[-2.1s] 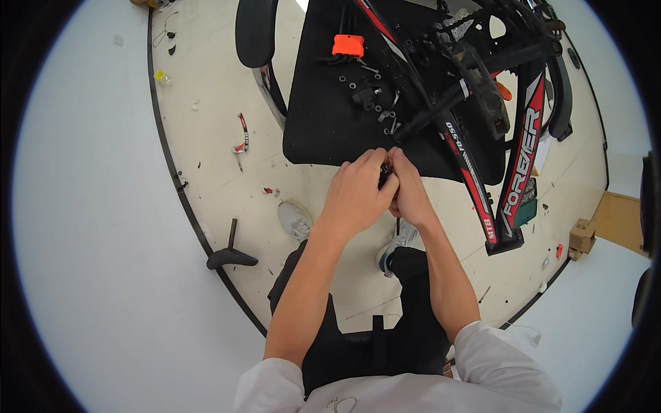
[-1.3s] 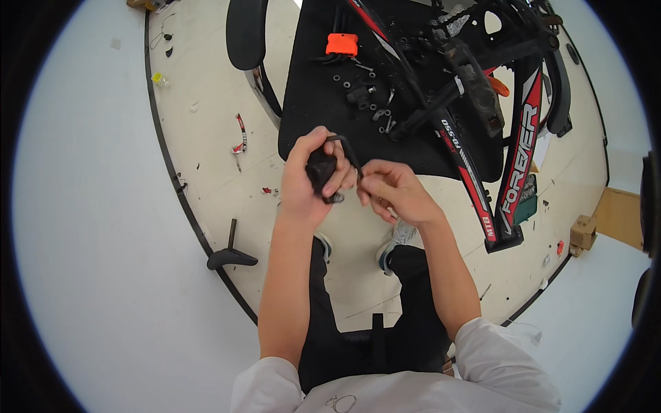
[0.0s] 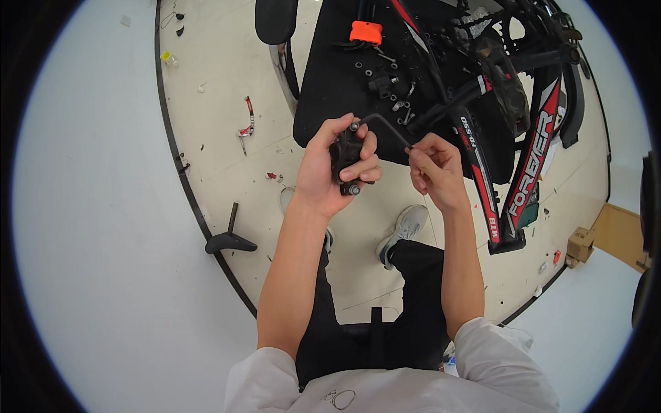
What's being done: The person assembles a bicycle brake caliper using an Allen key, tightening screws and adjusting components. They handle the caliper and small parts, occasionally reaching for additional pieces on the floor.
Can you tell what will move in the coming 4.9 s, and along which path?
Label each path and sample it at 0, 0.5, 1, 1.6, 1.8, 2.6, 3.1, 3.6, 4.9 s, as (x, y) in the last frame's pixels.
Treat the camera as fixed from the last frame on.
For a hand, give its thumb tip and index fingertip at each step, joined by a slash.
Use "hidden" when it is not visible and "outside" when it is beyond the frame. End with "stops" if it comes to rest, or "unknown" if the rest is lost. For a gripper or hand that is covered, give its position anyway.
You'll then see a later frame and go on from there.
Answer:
black brake caliper: (346, 157) (346, 158) (346, 167) (370, 183) (375, 177) (380, 176) (381, 173) (354, 150) (326, 153)
L-shaped Allen key: (393, 132) (389, 139) (394, 149) (421, 159) (418, 139) (419, 137) (424, 132) (388, 171) (350, 159)
left hand: (344, 115)/(356, 136) (351, 117)/(359, 135) (360, 130)/(357, 153) (393, 161)/(383, 176) (393, 148)/(387, 167) (396, 162)/(386, 174) (393, 154)/(389, 169) (357, 120)/(357, 140) (330, 119)/(329, 140)
right hand: (411, 151)/(412, 157) (402, 157)/(407, 160) (404, 161)/(406, 160) (432, 140)/(426, 149) (422, 132)/(405, 152) (415, 135)/(406, 156) (408, 146)/(402, 150) (388, 187)/(373, 142) (365, 210)/(349, 198)

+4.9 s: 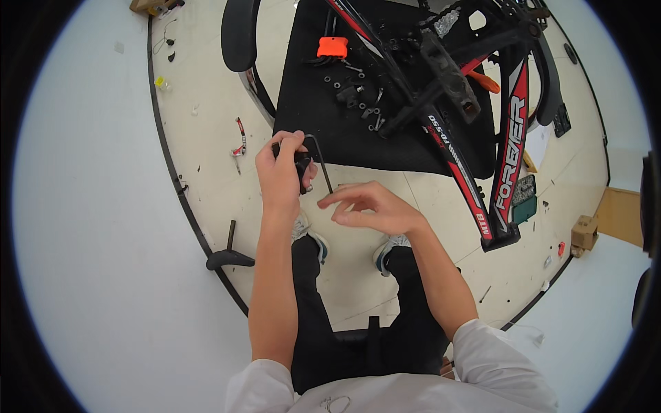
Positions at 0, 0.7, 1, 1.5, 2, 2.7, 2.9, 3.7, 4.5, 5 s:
black brake caliper: (299, 164) (314, 184) (271, 164) (310, 179) (281, 163) (295, 169) (325, 186) (318, 183) (334, 176) (314, 177)
L-shaped Allen key: (323, 167) (373, 157) (318, 173) (366, 170) (333, 188) (353, 178) (373, 154) (360, 177) (365, 155) (339, 178)
left hand: (300, 132)/(302, 152) (334, 176)/(328, 189) (273, 139)/(278, 159) (329, 173)/(318, 187) (300, 145)/(295, 166) (312, 152)/(302, 170) (340, 182)/(328, 191) (343, 161)/(342, 183) (338, 144)/(342, 157) (314, 134)/(311, 159)
right hand: (340, 215)/(326, 205) (370, 145)/(352, 151) (321, 223)/(303, 213) (421, 162)/(362, 141) (366, 218)/(321, 219) (364, 188)/(329, 206) (416, 123)/(372, 123) (345, 172)/(351, 150) (359, 159)/(363, 154) (341, 173)/(345, 176)

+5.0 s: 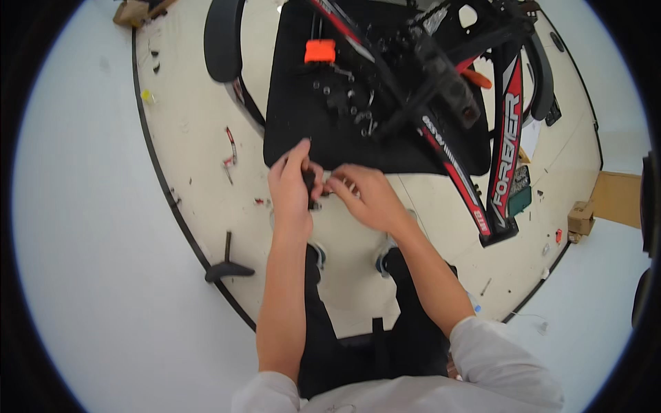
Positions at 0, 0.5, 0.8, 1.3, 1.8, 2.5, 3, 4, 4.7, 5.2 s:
black brake caliper: (309, 186) (297, 158) (301, 168) (309, 185) (309, 186) (345, 178) (347, 181) (362, 181) (360, 187) (356, 177)
L-shaped Allen key: (332, 183) (313, 202) (313, 202) (312, 206) (361, 186) (378, 150) (379, 151) (376, 158) (378, 155) hidden
left hand: (305, 141)/(304, 168) (311, 152)/(320, 161) (379, 184)/(372, 180) (311, 186)/(306, 188) (306, 151)/(317, 163) (346, 146)/(361, 159) (351, 146)/(359, 158) (362, 147)/(372, 154) (366, 151)/(371, 164) (353, 149)/(361, 158)
right hand: (336, 180)/(340, 182) (348, 200)/(351, 199) (332, 213)/(340, 208) (323, 217)/(329, 211) (362, 194)/(361, 194) (372, 152)/(370, 188) (382, 154)/(373, 188) (382, 155)/(375, 188) (383, 151)/(377, 180) (371, 166)/(362, 161)

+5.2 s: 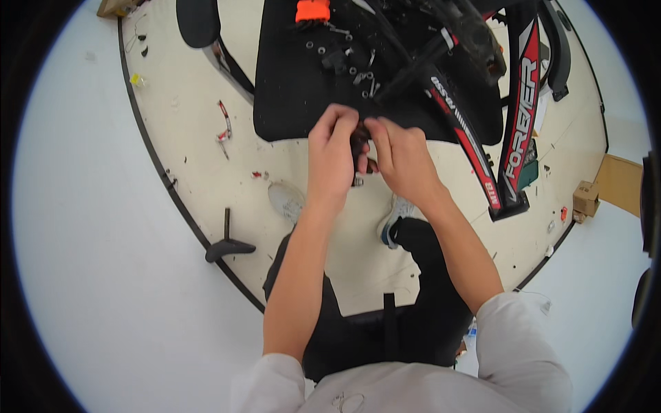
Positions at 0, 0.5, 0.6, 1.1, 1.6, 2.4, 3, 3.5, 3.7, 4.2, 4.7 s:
black brake caliper: (357, 150) (353, 166) (359, 147) (348, 135) (350, 149) (343, 161) (333, 171) (354, 177) (351, 179) (371, 180) (372, 301)
L-shaped Allen key: hidden hidden hidden hidden (360, 127) (363, 131) (375, 148) (389, 154) (381, 157) (396, 161) (398, 255)
left hand: (352, 118)/(362, 128) (351, 120)/(359, 134) (350, 117)/(357, 128) (354, 120)/(353, 120) (342, 131)/(352, 126) (337, 134)/(355, 130) (338, 139)/(356, 156) (364, 135)/(374, 161) (360, 137)/(367, 162) (379, 150)/(381, 166) (378, 278)/(379, 282)
right hand: (373, 136)/(363, 131) (376, 137)/(371, 139) (369, 128)/(362, 134) (371, 126)/(361, 148) (371, 120)/(349, 148) (364, 132)/(366, 145) (366, 160)/(382, 163) (385, 166)/(405, 155) (373, 165)/(394, 162) (385, 171)/(404, 173) (415, 232)/(400, 235)

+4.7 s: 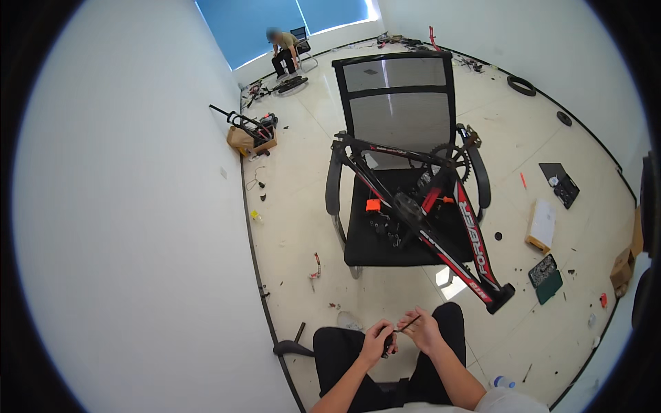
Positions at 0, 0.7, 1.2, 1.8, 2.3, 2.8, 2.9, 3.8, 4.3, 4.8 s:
black brake caliper: (388, 343) (401, 410) outside outside outside outside outside outside outside outside
L-shaped Allen key: (409, 323) (426, 404) (439, 410) hidden hidden hidden outside outside outside outside
left hand: (392, 325)/(394, 331) (414, 410)/(411, 408) outside outside outside outside outside outside outside outside
right hand: (418, 307)/(410, 312) (450, 374)/(450, 386) (463, 377)/(463, 393) (477, 407)/outside (478, 409)/outside outside outside outside/(433, 408) outside outside

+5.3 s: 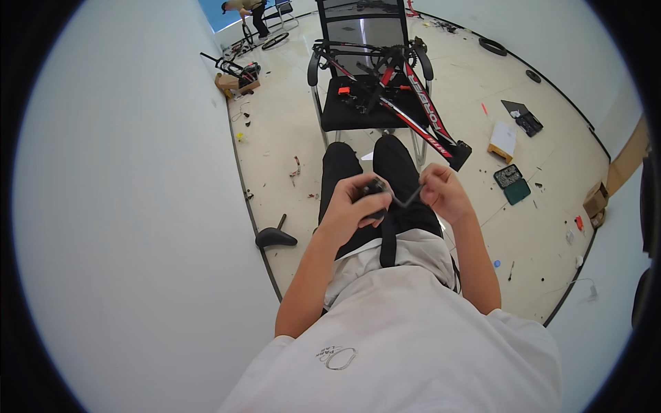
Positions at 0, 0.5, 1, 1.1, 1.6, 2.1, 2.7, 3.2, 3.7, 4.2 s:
black brake caliper: (372, 197) (345, 177) (365, 187) (363, 184) (348, 177) (367, 187) (353, 179) (359, 188) (369, 188) (360, 183)
L-shaped Allen key: (415, 194) (365, 199) (412, 163) (409, 153) (370, 199) (406, 170) (382, 202) (399, 161) (410, 160) (372, 218)
left hand: (385, 195)/(386, 195) (348, 164)/(349, 169) (381, 184)/(380, 186) (378, 182)/(377, 183) (355, 167)/(354, 171) (381, 189)/(381, 186) (361, 170)/(361, 174) (370, 185)/(371, 183) (385, 188)/(384, 187) (369, 171)/(372, 177)
right hand: (426, 179)/(424, 177) (370, 242)/(355, 225) (424, 172)/(407, 153) (426, 165)/(407, 158) (379, 213)/(369, 199) (415, 166)/(393, 167) (394, 211)/(374, 200) (403, 186)/(392, 158) (406, 172)/(397, 170) (384, 207)/(373, 197)

